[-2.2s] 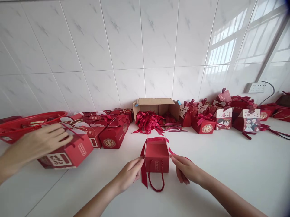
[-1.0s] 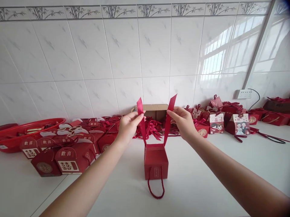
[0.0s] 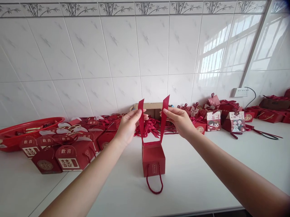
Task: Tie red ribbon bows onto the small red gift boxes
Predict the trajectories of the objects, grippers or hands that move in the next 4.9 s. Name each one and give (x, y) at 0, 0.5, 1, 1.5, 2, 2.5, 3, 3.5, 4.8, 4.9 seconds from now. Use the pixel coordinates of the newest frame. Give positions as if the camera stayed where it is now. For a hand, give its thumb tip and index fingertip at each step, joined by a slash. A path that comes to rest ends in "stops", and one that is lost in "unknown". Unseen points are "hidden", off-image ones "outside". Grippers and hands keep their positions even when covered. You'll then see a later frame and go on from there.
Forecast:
red satin ribbon: (142, 137) (142, 138) (150, 122) (148, 124) (148, 124) (151, 141) (153, 148) (155, 148) (155, 152) (155, 152)
left hand: (142, 110)/(145, 110) (140, 110)/(142, 109) (154, 118)/(153, 122) (148, 119)/(147, 117) (147, 117)/(149, 117) (119, 137)/(121, 128) (118, 156)/(120, 152) (152, 151)/(153, 145) (149, 156)/(137, 157) (148, 155)/(138, 153)
right hand: (165, 110)/(162, 111) (165, 111)/(162, 112) (154, 120)/(149, 120) (156, 124)/(148, 123) (158, 121)/(149, 121) (182, 135)/(180, 137) (187, 146)/(187, 143) (159, 158)/(152, 139) (167, 150)/(174, 159) (169, 148)/(175, 160)

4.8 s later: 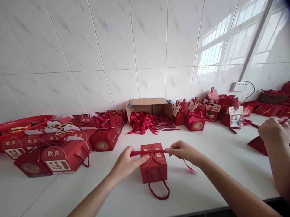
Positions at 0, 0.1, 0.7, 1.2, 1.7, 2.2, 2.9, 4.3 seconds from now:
red gift box with rope handles: (154, 163) (154, 163) (154, 164) (155, 165) (155, 165) (154, 165) (154, 166) (151, 172)
red satin ribbon: (153, 152) (152, 151) (158, 141) (153, 146) (150, 147) (155, 142) (153, 145) (152, 152)
left hand: (146, 156)/(134, 157) (146, 155)/(135, 153) (152, 141)/(149, 132) (143, 145)/(143, 141) (142, 148)/(135, 157) (163, 124)/(165, 129) (151, 148)/(150, 149) (150, 151)/(150, 152)
right hand: (166, 149)/(173, 158) (167, 147)/(174, 159) (166, 139)/(166, 145) (154, 146)/(155, 150) (154, 145)/(154, 151) (152, 151)/(155, 157) (154, 144)/(158, 143) (156, 147)/(152, 154)

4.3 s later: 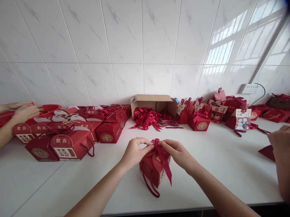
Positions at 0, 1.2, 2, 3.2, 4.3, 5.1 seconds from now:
red satin ribbon: (157, 146) (158, 155) (158, 155) (157, 156) (160, 149) (161, 149)
left hand: (155, 145)/(155, 147) (150, 146)/(152, 146) (158, 146)/(156, 150) (157, 147)/(150, 148) (161, 148)/(149, 150) (160, 152)/(150, 149)
right hand: (162, 142)/(157, 148) (167, 153)/(153, 157) (164, 154)/(155, 159) (164, 156)/(155, 161) (166, 142)/(171, 141) (167, 140)/(174, 141)

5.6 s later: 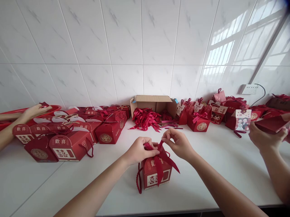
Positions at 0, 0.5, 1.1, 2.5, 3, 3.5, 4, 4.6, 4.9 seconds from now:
red gift box with rope handles: (156, 168) (156, 167) (156, 167) (164, 165) (218, 133) stops
red satin ribbon: (160, 151) (160, 153) (160, 151) (165, 150) (220, 125) stops
small red gift box with gold emblem: (108, 131) (108, 131) (108, 131) (108, 131) (108, 132) (111, 131) (136, 144) (137, 144) (146, 138)
red satin ribbon: hidden hidden hidden hidden hidden hidden (162, 127) (170, 106) (169, 114)
left hand: (161, 153)/(152, 152) (161, 155)/(152, 151) (162, 148)/(150, 148) (130, 137)/(130, 136) (107, 138)/(96, 130) (118, 136)/(100, 127) (131, 154)/(125, 131) (132, 153)/(125, 131) (140, 142)/(139, 121)
right hand: (164, 139)/(171, 140) (165, 140)/(174, 143) (168, 144)/(173, 156) (172, 176)/(172, 138) (187, 175)/(184, 162) (187, 177)/(185, 163) (163, 134)/(165, 134) (186, 95)/(179, 95) unknown

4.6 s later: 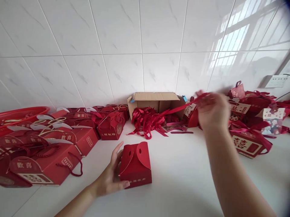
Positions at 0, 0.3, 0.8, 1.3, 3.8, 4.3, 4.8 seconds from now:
small red gift box with gold emblem: (135, 165) (148, 158) (148, 158) (149, 160) (157, 156) (159, 158) (157, 159)
red satin ribbon: (181, 108) (181, 121) (181, 155) (181, 164) (171, 161) (173, 162) (143, 134)
left hand: (128, 181)/(120, 143) (139, 167)/(138, 130) (145, 147)/(147, 139) (153, 143)/(153, 142) (146, 142)/(151, 131) (151, 134)/(150, 137) (108, 109)/(107, 103)

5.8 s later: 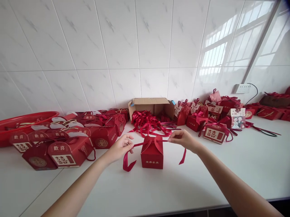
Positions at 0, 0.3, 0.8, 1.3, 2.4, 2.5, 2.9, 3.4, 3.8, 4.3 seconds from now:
left hand: (135, 143)/(134, 142) (136, 149)/(133, 156) (138, 153)/(139, 160) (134, 152)/(134, 140) (121, 137)/(124, 136) (120, 133)/(123, 132) (134, 111)/(136, 109) (139, 101)/(144, 102) (141, 100)/(147, 105) (143, 98)/(149, 107)
right hand: (168, 140)/(170, 142) (176, 142)/(176, 139) (169, 137)/(168, 141) (171, 139)/(175, 139) (174, 138)/(176, 137) (176, 133)/(176, 133) (168, 110)/(167, 111) (166, 100)/(166, 103) (168, 97)/(167, 101) (166, 97)/(166, 103)

